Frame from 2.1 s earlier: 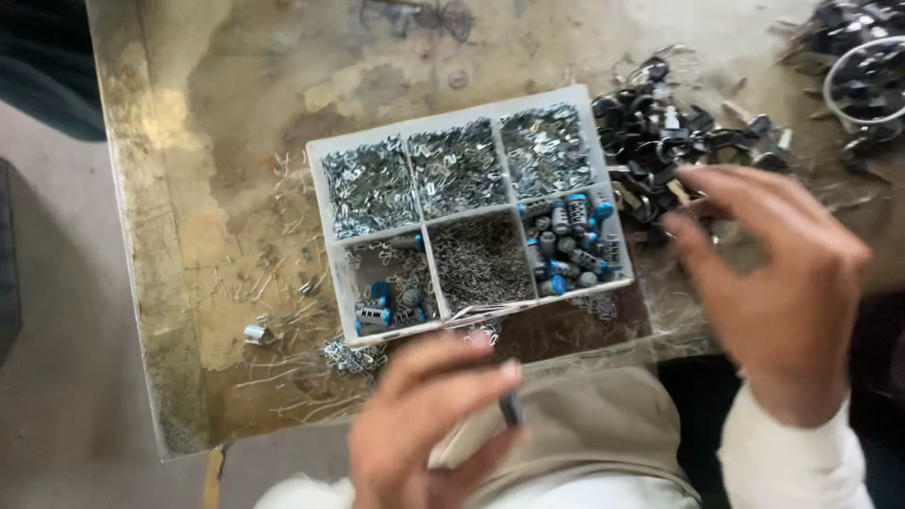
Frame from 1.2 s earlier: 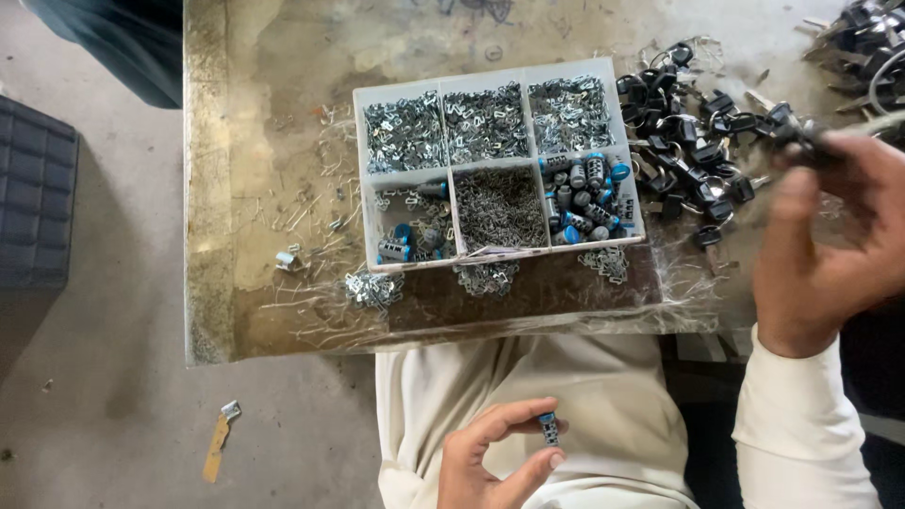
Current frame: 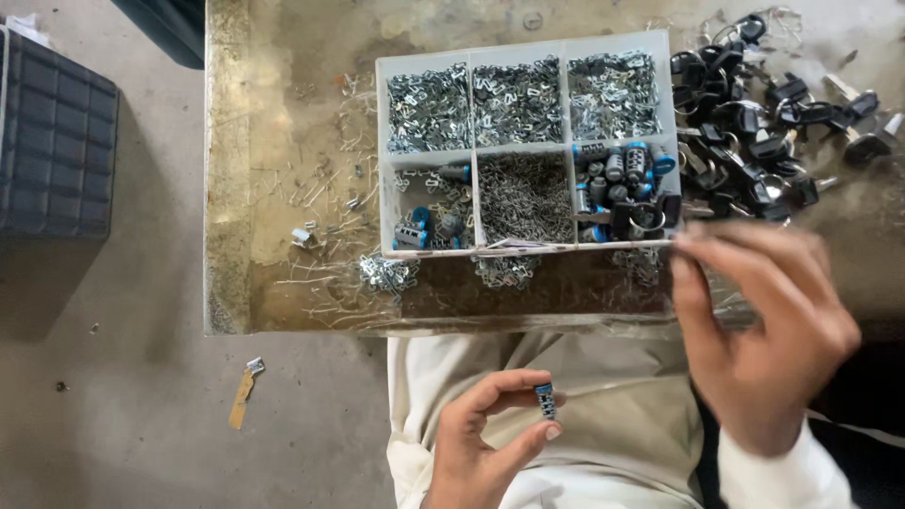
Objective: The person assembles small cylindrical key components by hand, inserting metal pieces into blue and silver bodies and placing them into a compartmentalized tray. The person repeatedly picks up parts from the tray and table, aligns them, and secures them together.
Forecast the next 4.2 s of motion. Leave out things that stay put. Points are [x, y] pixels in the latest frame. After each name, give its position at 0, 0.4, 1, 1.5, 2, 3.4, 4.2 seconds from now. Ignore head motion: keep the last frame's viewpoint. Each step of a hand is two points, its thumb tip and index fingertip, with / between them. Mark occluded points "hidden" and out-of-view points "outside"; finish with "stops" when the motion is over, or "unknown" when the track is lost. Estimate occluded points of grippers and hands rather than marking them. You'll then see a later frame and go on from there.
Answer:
grey lock cylinder with blue cap: [546, 402] [509, 374] [511, 364] [523, 364] [539, 373] [557, 375] [543, 370]
left hand: [554, 432]/[544, 381] [521, 403]/[508, 350] [523, 394]/[509, 343] [536, 393]/[519, 341] [546, 406]/[536, 348] [566, 407]/[555, 355] [551, 398]/[540, 343]
right hand: [669, 255]/[672, 239] [555, 321]/[544, 293] [556, 318]/[549, 289] [547, 375]/[547, 349] [561, 388]/[563, 365] [647, 327]/[652, 307] [572, 379]/[573, 362]

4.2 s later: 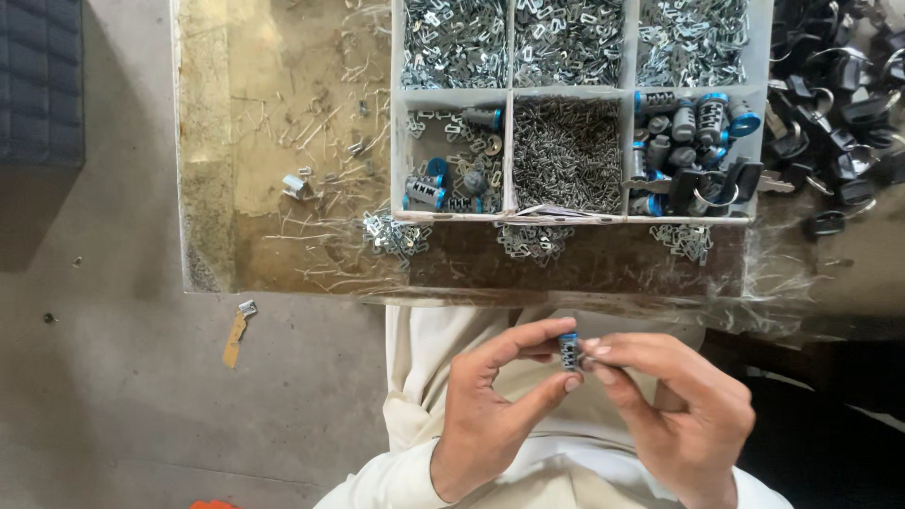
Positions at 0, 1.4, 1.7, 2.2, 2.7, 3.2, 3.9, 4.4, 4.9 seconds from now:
grey lock cylinder with blue cap: [568, 352] [535, 337] [530, 334] [550, 348] [544, 351] [438, 327] [508, 343] [526, 347] [555, 355]
left hand: [576, 383]/[567, 322] [547, 369]/[535, 312] [543, 364]/[526, 308] [557, 381]/[546, 321] [553, 384]/[543, 322] [453, 353]/[433, 303] [518, 374]/[503, 316] [535, 381]/[526, 320] [565, 388]/[553, 328]
right hand: [600, 365]/[604, 346] [579, 303]/[588, 274] [575, 348]/[582, 323] [588, 358]/[594, 340] [568, 356]/[566, 336] [446, 301]/[420, 256] [550, 352]/[552, 330] [566, 361]/[563, 338] [714, 302]/[722, 285]

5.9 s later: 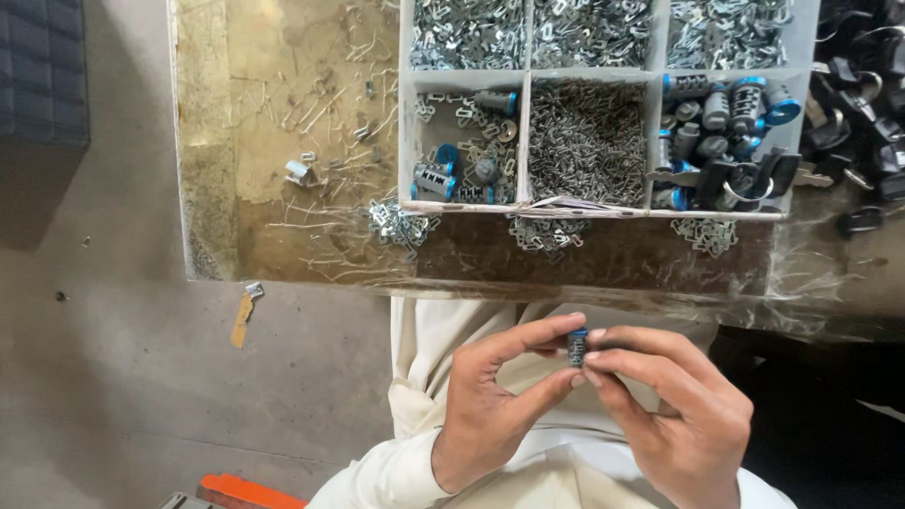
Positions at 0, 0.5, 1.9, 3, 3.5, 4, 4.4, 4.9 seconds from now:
grey lock cylinder with blue cap: [577, 348] [560, 340] [564, 341] [550, 360] [552, 356] [548, 366] hidden hidden
black-headed keys on a ring: [744, 181] [744, 181] [744, 181] [831, 231] [637, 350] [594, 368] hidden hidden
grey lock cylinder with blue cap: [485, 171] [485, 171] [485, 171] [485, 171] [485, 171] [485, 171] [485, 171] [477, 139]
left hand: [580, 380]/[575, 315] [568, 376]/[561, 313] [567, 375]/[560, 309] [552, 378]/[547, 344] [552, 373]/[551, 340] [549, 378]/[528, 322] [466, 328]/[472, 297] [485, 333]/[494, 307]
right hand: [594, 370]/[601, 353] [602, 331]/[596, 306] [586, 359]/[590, 337] [841, 265]/[831, 223] [627, 350]/[625, 325] [575, 378]/[577, 344] [711, 266]/[720, 193] [470, 144]/[485, 129]

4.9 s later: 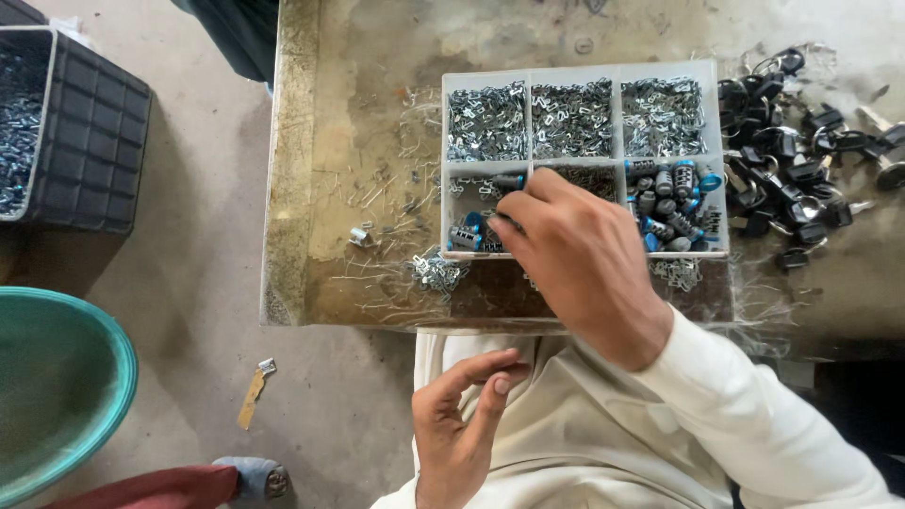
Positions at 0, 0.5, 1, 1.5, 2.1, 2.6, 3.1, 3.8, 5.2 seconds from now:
grey lock cylinder with blue cap: [498, 222] [566, 356] [609, 215] [609, 192] [608, 198] [605, 201] [600, 198] [600, 194] [594, 188]
left hand: [505, 376]/[512, 355] [559, 387]/[553, 337] [600, 252]/[602, 196] [599, 211]/[615, 161] [597, 224]/[615, 166] [593, 232]/[607, 173] [593, 228]/[604, 167] [592, 225]/[601, 166] [588, 215]/[602, 158]
right hand: [495, 226]/[506, 216] [572, 384]/[579, 355] [632, 230]/[634, 188] [631, 212]/[635, 186] [632, 214]/[642, 198] [623, 214]/[637, 202] [620, 214]/[634, 208] [616, 214]/[623, 198] [614, 237]/[619, 210]

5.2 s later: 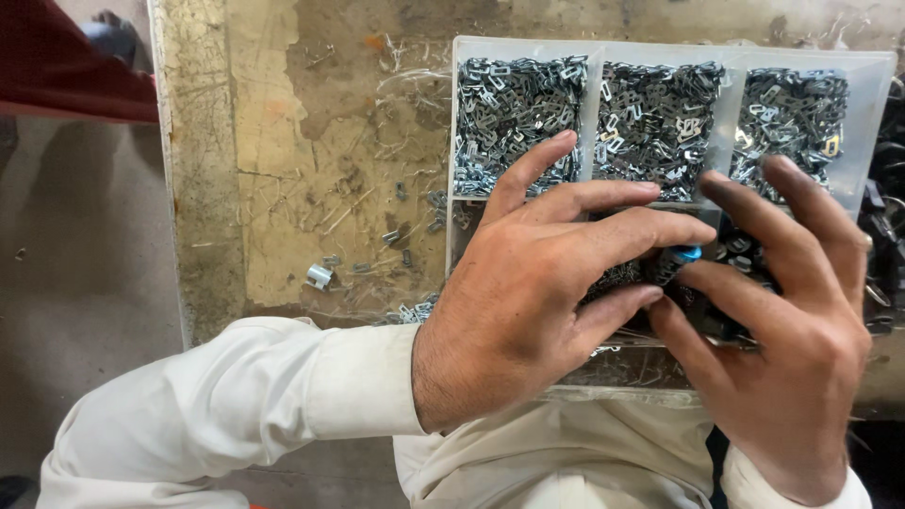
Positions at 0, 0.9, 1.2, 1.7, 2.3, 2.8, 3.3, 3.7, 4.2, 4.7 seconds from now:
grey lock cylinder with blue cap: [673, 264] [669, 280] [669, 283] [675, 274] [687, 309] [627, 495] [608, 484] [612, 491] [623, 483] [598, 442]
black-headed keys on a ring: hidden hidden hidden hidden hidden outside outside outside [814, 312] [797, 287]
left hand: [656, 305]/[706, 234] [656, 324]/[694, 250] [658, 334]/[689, 255] [659, 323]/[695, 240] [659, 352]/[701, 282] outside/[624, 464] outside/[605, 452] outside/[611, 459] outside/[623, 454] [603, 477]/[597, 416]
right hand: [670, 300]/[688, 270] [672, 302]/[710, 288] [675, 297]/[708, 288] [687, 292]/[708, 288] [842, 299]/[884, 260] outside outside outside [842, 354]/[892, 341] [722, 381]/[748, 356]

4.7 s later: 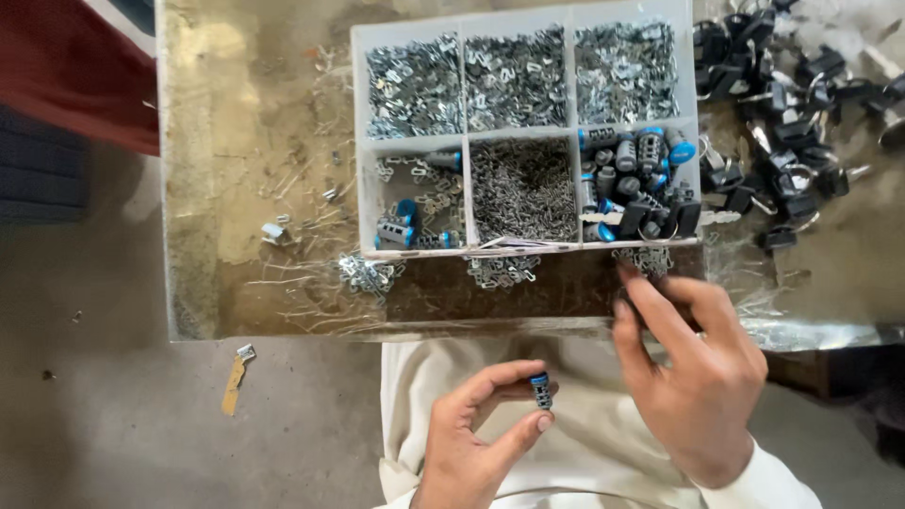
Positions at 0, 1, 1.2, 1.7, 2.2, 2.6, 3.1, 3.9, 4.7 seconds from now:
grey lock cylinder with blue cap: [542, 392] [547, 372] [548, 379] [544, 385] [523, 380] [426, 359] [422, 361] [454, 362] [434, 356]
left hand: [548, 422]/[539, 370] [556, 405]/[544, 352] [555, 409]/[543, 355] [548, 415]/[544, 356] [525, 412]/[520, 355] [439, 385]/[421, 336] [434, 388]/[419, 337] [465, 390]/[450, 337] [445, 386]/[429, 334]
right hand: [623, 306]/[628, 273] [584, 370]/[589, 350] [572, 384]/[578, 362] [565, 389]/[569, 371] [544, 367]/[548, 349] [437, 307]/[408, 271] [444, 306]/[421, 277] [482, 364]/[481, 345] [451, 344]/[433, 312]

